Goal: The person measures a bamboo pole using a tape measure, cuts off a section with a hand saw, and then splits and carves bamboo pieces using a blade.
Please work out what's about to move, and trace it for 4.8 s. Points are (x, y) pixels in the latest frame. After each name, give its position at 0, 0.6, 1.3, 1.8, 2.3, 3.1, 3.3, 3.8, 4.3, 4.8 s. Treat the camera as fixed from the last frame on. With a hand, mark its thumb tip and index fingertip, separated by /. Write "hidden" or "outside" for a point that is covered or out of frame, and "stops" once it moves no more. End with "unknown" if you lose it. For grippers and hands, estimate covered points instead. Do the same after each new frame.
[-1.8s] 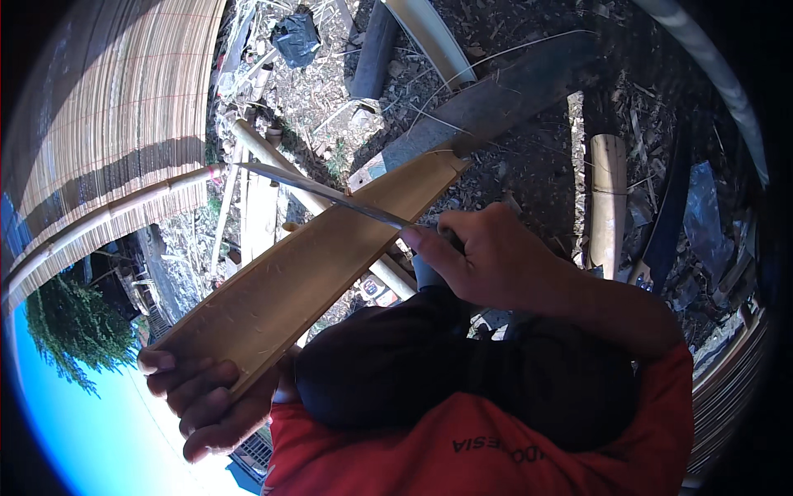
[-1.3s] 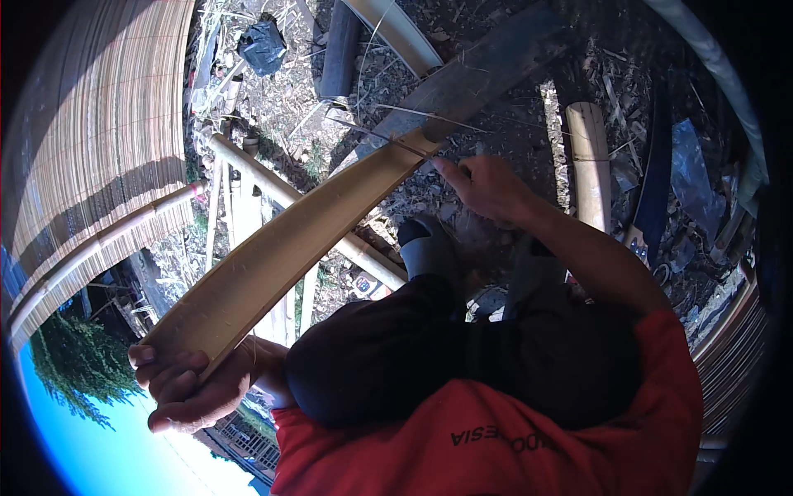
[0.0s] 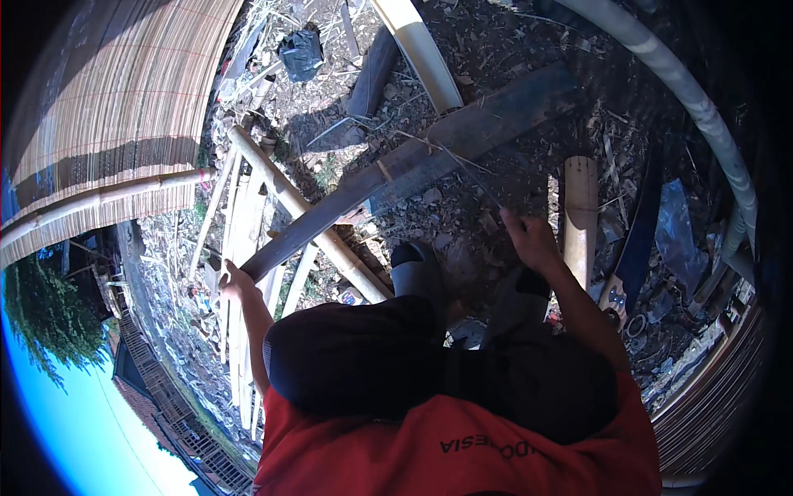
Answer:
machete with dark handle: (481, 186) (497, 168) (457, 129) (94, 19) (159, 119) (157, 159) (154, 134) (99, 194) (145, 136) (278, 121)
wide split bamboo section: (332, 208) (364, 220) (264, 178) (329, 127) (371, 148) (387, 170) (365, 146) (144, 233) (162, 191) (269, 129)
left hand: (227, 258)/(230, 274) (381, 234)/(357, 196) (306, 202)/(260, 196) (393, 144)/(340, 115) (414, 137)/(379, 126) (394, 160)/(375, 144) (401, 179)/(334, 148) (66, 143)/(95, 136) (94, 122)/(125, 118) (114, 131)/(170, 83)
right hand: (505, 214)/(512, 230) (520, 191)/(536, 209) (481, 150)/(512, 175) (78, 101)/(228, 256) (200, 232)/(273, 271) (189, 302)/(258, 321) (180, 233)/(268, 287) (83, 242)/(218, 310) (172, 129)/(205, 75) (327, 172)/(377, 173)

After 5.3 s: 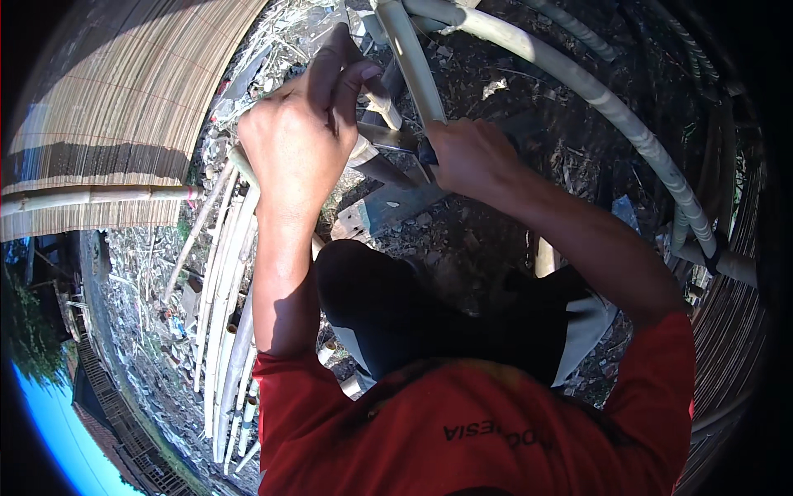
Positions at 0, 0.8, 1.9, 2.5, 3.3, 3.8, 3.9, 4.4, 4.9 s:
machete with dark handle: (387, 138) (448, 182) (361, 80) (323, 125) (321, 141) (312, 117) (318, 113) (288, 78) (369, 198)
wide split bamboo section: (369, 159) (290, 191) (393, 169) (385, 180) (395, 186) (334, 188) (336, 181) (296, 134) (410, 226)
narrow pale bamboo strip: (387, 109) (303, 209) stops
left hand: (359, 73)/(349, 38) (202, 162)/(176, 178) (407, 181)/(392, 172) (399, 186)/(389, 180) (405, 199)/(391, 189) (214, 81)/(209, 62) (214, 74)/(221, 80) (185, 75)/(199, 93) (333, 148)/(329, 158)
right hand: (439, 161)/(442, 145) (493, 204)/(496, 196) (420, 187)/(422, 196) (423, 223)/(424, 246) (426, 255)/(448, 265) (425, 161)/(459, 215) (424, 153)/(459, 212) (419, 38)/(452, 146) (411, 168)/(435, 178)

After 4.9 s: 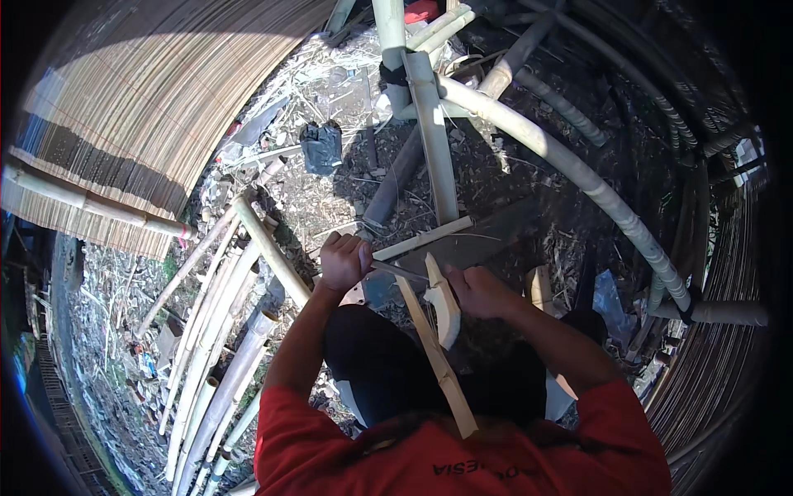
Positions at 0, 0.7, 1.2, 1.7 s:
machete with dark handle: (406, 274) (387, 227) (429, 163) (461, 213)
wide split bamboo section: (442, 304) (344, 223) (371, 185) (402, 158)
narrow pale bamboo strip: (436, 356) (471, 294) (416, 261) (416, 261)
left hand: (375, 218)/(368, 227) (478, 314)/(482, 285) (366, 219)/(361, 210) (397, 184)/(389, 183)
right hand: (455, 252)/(467, 261) (419, 221)/(452, 255) (454, 211)/(488, 205) (477, 246)/(489, 255)

